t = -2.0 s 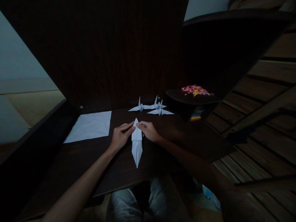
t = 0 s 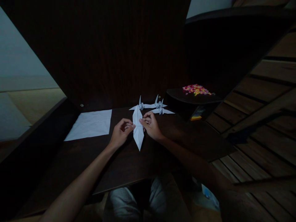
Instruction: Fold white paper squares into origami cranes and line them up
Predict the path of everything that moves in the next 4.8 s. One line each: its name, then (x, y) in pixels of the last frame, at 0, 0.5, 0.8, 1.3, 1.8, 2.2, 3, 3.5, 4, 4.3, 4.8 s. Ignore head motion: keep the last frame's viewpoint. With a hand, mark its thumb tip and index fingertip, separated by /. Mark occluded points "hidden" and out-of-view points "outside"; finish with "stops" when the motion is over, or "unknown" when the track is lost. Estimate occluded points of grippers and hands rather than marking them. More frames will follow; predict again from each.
partly folded white paper crane: (138, 128) (136, 125) (136, 116) (135, 120) (136, 128) (136, 131) (136, 127) (136, 127) (134, 134) (135, 133) (135, 124)
left hand: (136, 126)/(133, 124) (136, 128)/(135, 118) (134, 128)/(136, 118) (132, 127)/(136, 122) (136, 127)/(136, 124) (135, 123)/(135, 120) (136, 126)/(135, 126) (136, 127)/(135, 127) (132, 126)/(134, 123) (133, 127)/(133, 126) (134, 124)/(132, 123)
right hand: (140, 120)/(144, 118) (137, 127)/(137, 117) (139, 125)/(136, 116) (138, 125)/(134, 121) (139, 124)/(136, 122) (139, 123)/(136, 119) (136, 124)/(139, 127) (137, 124)/(139, 127) (138, 126)/(134, 125) (138, 126)/(135, 129) (137, 124)/(138, 122)

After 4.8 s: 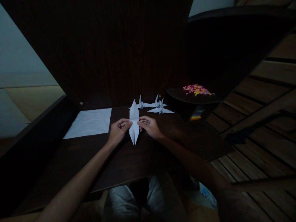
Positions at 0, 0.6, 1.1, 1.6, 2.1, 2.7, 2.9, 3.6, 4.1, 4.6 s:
partly folded white paper crane: (134, 123) (134, 121) (134, 122) (135, 131) (135, 132) (134, 126) (135, 127) (133, 122) (136, 125) (136, 123)
left hand: (134, 123)/(132, 122) (134, 124)/(131, 120) (133, 124)/(131, 120) (132, 125)/(132, 122) (132, 125)/(132, 123) (133, 125)/(129, 119) (133, 126)/(130, 118) (132, 122)/(129, 118) (137, 128)/(136, 126) (138, 128)/(136, 127)
right hand: (137, 123)/(138, 121) (137, 123)/(138, 121) (136, 124)/(137, 121) (138, 124)/(136, 122) (137, 123)/(135, 123) (135, 125)/(136, 117) (136, 125)/(136, 119) (137, 122)/(141, 118) (139, 121)/(145, 113) (136, 122)/(137, 121)

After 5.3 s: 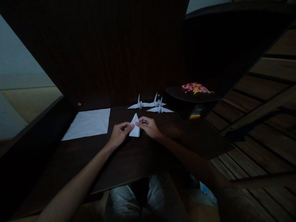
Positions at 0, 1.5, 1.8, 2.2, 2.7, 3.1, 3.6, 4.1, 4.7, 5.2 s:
partly folded white paper crane: (135, 126) (132, 120) (133, 121) (133, 121) (131, 119) (135, 116) (134, 116) (134, 122) (133, 126) (133, 127)
left hand: (135, 126)/(135, 127) (132, 122)/(132, 119) (133, 124)/(133, 121) (132, 124)/(131, 122) (131, 122)/(126, 121) (135, 125)/(133, 120) (133, 124)/(132, 120) (132, 125)/(132, 118) (132, 127)/(134, 116) (132, 126)/(132, 121)
right hand: (135, 124)/(137, 124) (134, 126)/(136, 126) (135, 123)/(137, 127) (136, 122)/(137, 126) (134, 125)/(135, 122) (135, 124)/(137, 122) (136, 124)/(139, 114) (138, 124)/(137, 122) (138, 124)/(135, 126) (139, 124)/(136, 127)

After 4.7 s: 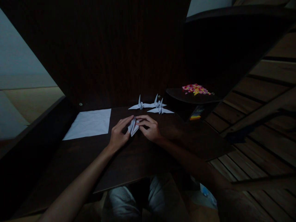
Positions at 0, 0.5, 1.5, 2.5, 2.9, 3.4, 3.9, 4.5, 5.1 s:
partly folded white paper crane: (133, 126) (134, 128) (140, 121) (134, 118) (135, 120) (135, 121) (134, 121) (134, 120) (135, 119)
left hand: (132, 128)/(135, 117) (133, 127)/(133, 122) (135, 128)/(136, 125) (132, 125)/(132, 124) (134, 126)/(135, 126) (133, 125)/(134, 130) (134, 125)/(134, 127) (133, 125)/(133, 126) (135, 127)/(129, 119)
right hand: (139, 124)/(136, 126) (139, 125)/(136, 127) (136, 128)/(137, 122) (136, 126)/(142, 120) (135, 126)/(139, 128) (136, 124)/(138, 128) (135, 126)/(139, 130) (135, 126)/(137, 129) (136, 126)/(141, 116)

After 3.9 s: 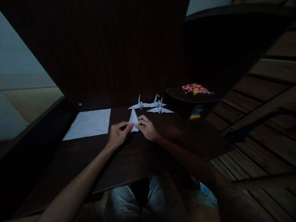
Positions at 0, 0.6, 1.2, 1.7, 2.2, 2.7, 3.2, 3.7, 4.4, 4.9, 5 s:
partly folded white paper crane: (134, 121) (134, 120) (135, 119) (135, 122) (138, 122) (137, 129) (136, 131) (133, 135) (133, 132) stops
left hand: (133, 125)/(134, 126) (133, 124)/(133, 126) (135, 127)/(129, 119) (133, 126)/(134, 119) (133, 127)/(137, 120) (134, 128)/(140, 120) (134, 129)/(139, 123) (131, 132)/(138, 127) (135, 129)/(138, 125) (136, 129)/(138, 129) (136, 129)/(137, 128)
right hand: (135, 126)/(138, 130) (135, 126)/(137, 129) (136, 125)/(140, 115) (137, 124)/(135, 123) (135, 125)/(135, 127) (136, 126)/(136, 127) (136, 125)/(138, 127) (134, 127)/(140, 134) (135, 126)/(138, 126) (136, 126)/(133, 125) (135, 127)/(134, 122)

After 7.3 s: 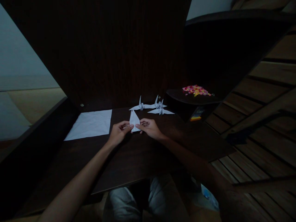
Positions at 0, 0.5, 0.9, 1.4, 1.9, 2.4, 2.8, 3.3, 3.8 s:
left hand: (135, 126)/(134, 126) (135, 127)/(137, 127) (135, 125)/(134, 124) (135, 127)/(131, 117) (133, 124)/(130, 115) (135, 127)/(133, 122) (133, 126)/(133, 125) (135, 126)/(129, 123) (135, 127)/(127, 121)
right hand: (136, 127)/(138, 126) (135, 128)/(137, 127) (136, 126)/(136, 127) (136, 126)/(138, 115) (136, 127)/(135, 117) (137, 126)/(136, 122) (138, 125)/(136, 124) (136, 126)/(138, 122) (137, 126)/(142, 120)

